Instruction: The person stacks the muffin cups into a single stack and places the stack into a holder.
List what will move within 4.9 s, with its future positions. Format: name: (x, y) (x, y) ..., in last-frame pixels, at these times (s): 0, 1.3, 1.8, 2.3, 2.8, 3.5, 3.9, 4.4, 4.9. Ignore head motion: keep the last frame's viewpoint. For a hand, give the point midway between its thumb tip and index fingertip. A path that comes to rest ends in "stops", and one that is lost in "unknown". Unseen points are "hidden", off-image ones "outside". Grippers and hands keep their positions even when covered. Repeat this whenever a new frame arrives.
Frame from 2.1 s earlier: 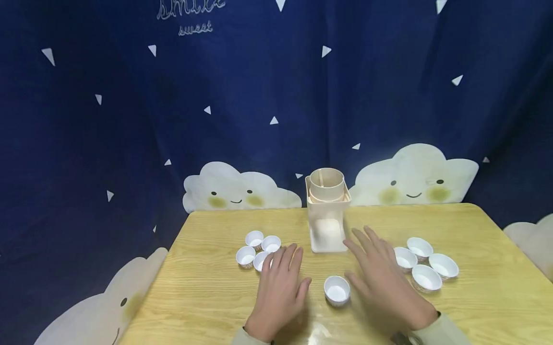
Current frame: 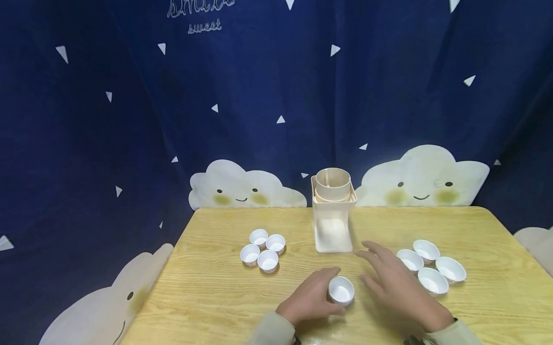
white muffin cup: (341, 290) (336, 287) (336, 284) (336, 283) stops
right hand: (361, 263) (365, 266) (367, 267) (379, 263) (402, 254) (444, 245) (453, 252) (454, 268) (452, 266)

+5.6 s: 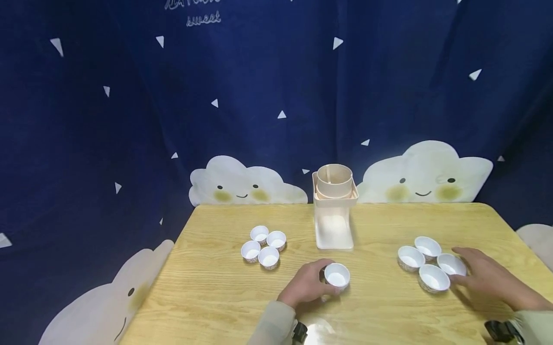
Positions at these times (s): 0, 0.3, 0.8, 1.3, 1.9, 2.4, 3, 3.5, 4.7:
white muffin cup: (451, 265) (451, 265) (450, 265) (451, 261) (457, 254) (450, 249) (428, 248) (406, 253) (376, 259)
right hand: (454, 263) (453, 264) (452, 264) (454, 261) (461, 254) (452, 250) (427, 249) (406, 253) (377, 255)

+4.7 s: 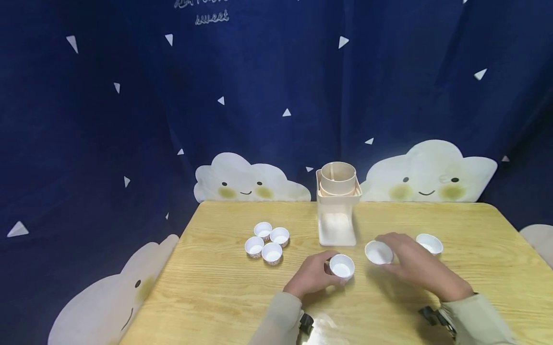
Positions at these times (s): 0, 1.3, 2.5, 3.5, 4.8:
white muffin cup: (378, 253) (357, 248) (340, 252) (339, 255) (336, 254)
left hand: (346, 271) (344, 260) stops
right hand: (379, 252) (357, 248) (344, 251) (344, 252) (370, 242)

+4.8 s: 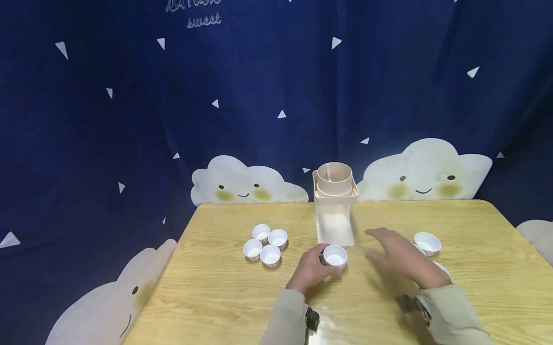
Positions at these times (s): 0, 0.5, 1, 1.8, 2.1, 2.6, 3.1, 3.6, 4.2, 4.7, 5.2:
white muffin cup: (442, 269) (442, 269) (442, 269) (442, 269) (433, 274) (435, 274) (436, 273) (436, 271) (441, 270) (438, 264) (415, 259)
right hand: (367, 242) (385, 243) (417, 248) (434, 259) (437, 264) (433, 271) (432, 276) (432, 271) (439, 267) (437, 260) (416, 255)

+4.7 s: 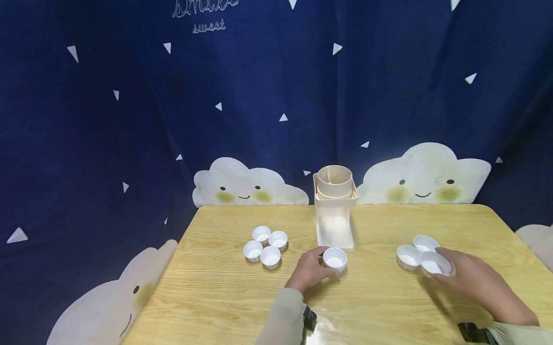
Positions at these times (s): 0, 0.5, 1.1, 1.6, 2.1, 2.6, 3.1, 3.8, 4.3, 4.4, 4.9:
white muffin cup: (435, 264) (413, 258) (399, 251) (373, 247) (360, 246) (345, 247) (339, 250) (336, 253) (336, 255) stops
right hand: (436, 262) (415, 258) (400, 251) (374, 246) (362, 245) (346, 246) (341, 247) (340, 251) (339, 253) (340, 251) (351, 250)

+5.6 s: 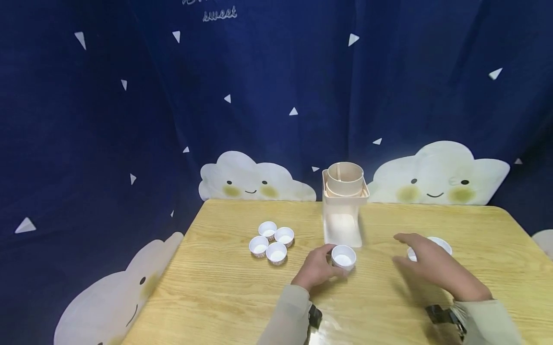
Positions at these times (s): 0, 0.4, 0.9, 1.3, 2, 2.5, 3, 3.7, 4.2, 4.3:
right hand: (396, 247) (420, 246) (438, 249) (438, 245) (441, 248) (437, 247) (437, 247) (438, 246) (444, 243) (444, 242)

